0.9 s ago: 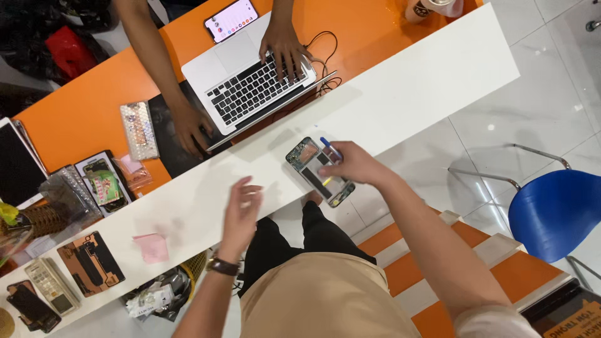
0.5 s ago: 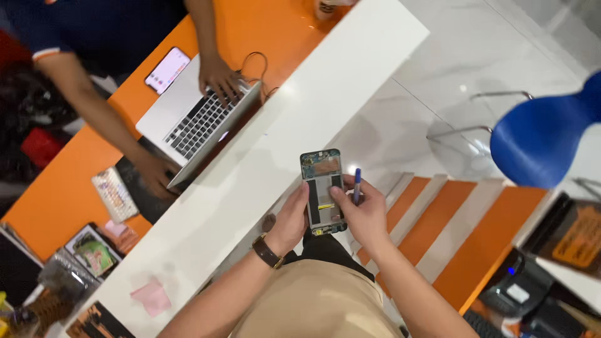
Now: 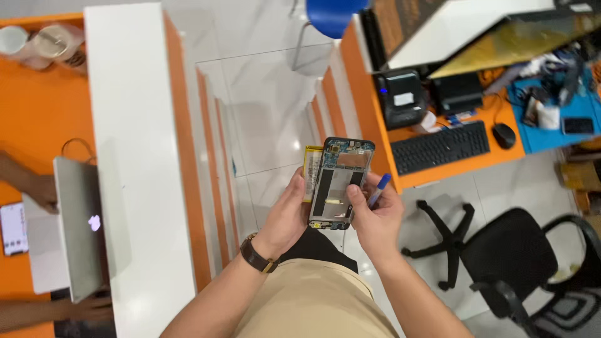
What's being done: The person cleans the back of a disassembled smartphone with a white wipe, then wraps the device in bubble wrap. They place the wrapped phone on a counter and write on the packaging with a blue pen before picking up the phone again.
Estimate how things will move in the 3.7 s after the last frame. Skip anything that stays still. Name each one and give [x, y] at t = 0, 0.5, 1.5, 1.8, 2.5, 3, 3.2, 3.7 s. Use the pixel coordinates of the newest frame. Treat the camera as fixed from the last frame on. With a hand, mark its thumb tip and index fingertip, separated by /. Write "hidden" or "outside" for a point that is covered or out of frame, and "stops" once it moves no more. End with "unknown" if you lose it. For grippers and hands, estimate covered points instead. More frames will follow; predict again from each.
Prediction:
disassembled smartphone with battery: [339, 184] [488, 183] [537, 150] [503, 138] [531, 126] [566, 104] [585, 97] outside
blue pen: [377, 192] [519, 200] [569, 155] [545, 157] [544, 116] outside outside outside
curled white paper receipt: [547, 115] [547, 115] [547, 115] [547, 115] [527, 112] outside outside outside
left hand: [305, 172]/[316, 158] [454, 175]/[460, 168] [534, 157]/[523, 151] [505, 143]/[496, 140] [541, 132]/[528, 131] [583, 110]/[562, 109] [600, 105]/[581, 101] outside
right hand: [351, 189]/[360, 176] [499, 198]/[503, 192] [558, 155]/[551, 153] [542, 159]/[532, 163] [539, 121]/[534, 123] outside outside outside

